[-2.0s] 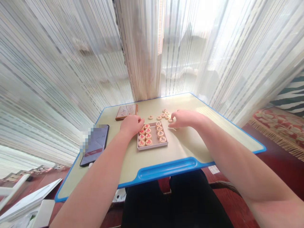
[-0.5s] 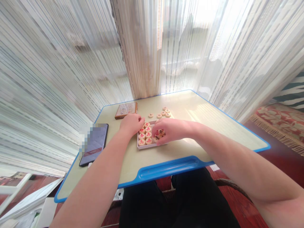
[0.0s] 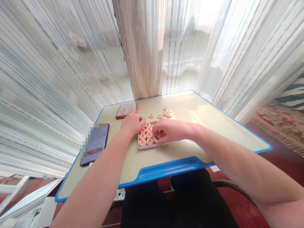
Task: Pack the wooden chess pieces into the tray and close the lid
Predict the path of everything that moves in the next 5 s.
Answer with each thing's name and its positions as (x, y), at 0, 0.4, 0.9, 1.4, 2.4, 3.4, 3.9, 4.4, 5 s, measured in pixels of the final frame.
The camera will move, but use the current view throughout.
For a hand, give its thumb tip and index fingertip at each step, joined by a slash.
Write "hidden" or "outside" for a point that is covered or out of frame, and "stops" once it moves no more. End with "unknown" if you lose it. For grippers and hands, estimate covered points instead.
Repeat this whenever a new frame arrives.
round wooden chess piece: hidden hidden hidden hidden hidden hidden (168, 116) (165, 114) (157, 116)
right hand: (158, 143)/(157, 138) (158, 144)/(156, 138) (159, 141)/(159, 144) (160, 139)/(159, 142) (161, 138)/(159, 143) (170, 114)/(171, 115) (169, 118)/(169, 119) (165, 115)/(165, 112) (159, 115)/(153, 116)

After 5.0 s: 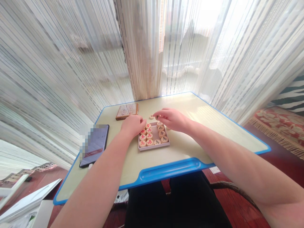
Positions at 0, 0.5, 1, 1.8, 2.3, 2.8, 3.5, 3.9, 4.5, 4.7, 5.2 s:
round wooden chess piece: (158, 117) (158, 118) (157, 124) (155, 132) hidden hidden hidden hidden (157, 141) (156, 138) (154, 129)
right hand: (160, 117)/(153, 117) (158, 121)/(154, 117) (154, 126)/(155, 123) (158, 136)/(152, 132) (158, 146)/(155, 139) (158, 145)/(154, 140) (159, 142)/(155, 142) (160, 136)/(154, 137) (161, 134)/(159, 144) (159, 132)/(159, 140) (157, 125)/(154, 130)

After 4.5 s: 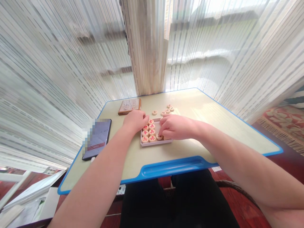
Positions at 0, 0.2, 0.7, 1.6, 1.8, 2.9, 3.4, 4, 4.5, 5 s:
round wooden chess piece: (160, 137) (159, 134) (157, 125) stops
left hand: (149, 116)/(144, 121) (148, 116)/(144, 121) (147, 114)/(144, 122) (147, 114)/(144, 122) (147, 114)/(143, 121) (147, 112)/(144, 120) (151, 115)/(154, 119) (149, 115)/(152, 120) stops
right hand: (164, 130)/(162, 140) (163, 128)/(162, 136) (161, 121)/(157, 125) (161, 121)/(159, 126) (161, 121)/(160, 126) (162, 118)/(157, 122) (174, 113)/(172, 115) (158, 125)/(157, 124) (157, 122)/(157, 122) (161, 135)/(163, 137)

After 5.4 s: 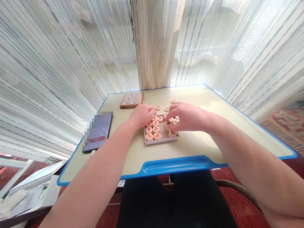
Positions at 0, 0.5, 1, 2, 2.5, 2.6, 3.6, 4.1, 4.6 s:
round wooden chess piece: hidden hidden hidden hidden hidden hidden (177, 106) (177, 106) (161, 119)
right hand: (171, 124)/(166, 123) (174, 123)/(167, 126) (179, 101)/(173, 100) (162, 120)/(160, 116) (163, 119)/(158, 118) (163, 118)/(158, 117) (177, 106)/(176, 104) (178, 106)/(175, 105) (164, 123)/(161, 119)

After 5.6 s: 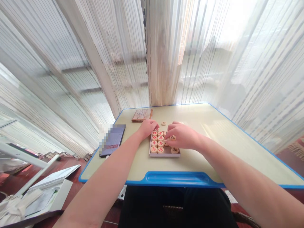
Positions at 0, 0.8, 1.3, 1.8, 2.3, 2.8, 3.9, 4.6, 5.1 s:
right hand: (167, 141)/(165, 142) (168, 140)/(165, 142) (169, 140)/(166, 143) (178, 122)/(176, 122) (176, 123)/(172, 121) (177, 124)/(173, 122) (181, 115)/(180, 121) (182, 111)/(182, 116) (182, 107)/(183, 111)

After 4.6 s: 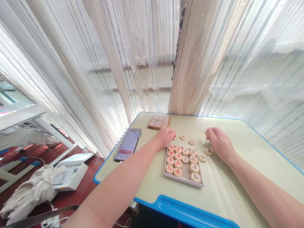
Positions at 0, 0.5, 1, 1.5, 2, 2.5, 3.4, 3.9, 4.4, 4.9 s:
shallow white tray: (183, 165) (183, 165) (183, 165) (177, 156) stops
round wooden chess piece: (185, 160) (185, 160) (185, 160) (185, 160) (182, 156) (180, 153) (179, 150) (179, 151) (180, 150) hidden
left hand: (172, 133)/(175, 138) (174, 134)/(176, 138) (173, 132)/(175, 137) (169, 128)/(172, 132) (170, 128)/(172, 134) stops
right hand: (208, 128)/(206, 133) (210, 125)/(210, 128) (195, 191)/(201, 202) (185, 149)/(189, 155) (181, 151)/(180, 145) (179, 152)/(178, 154) (184, 148)/(180, 147) (181, 150)/(177, 150) (179, 149)/(180, 150) (174, 152)/(171, 154)

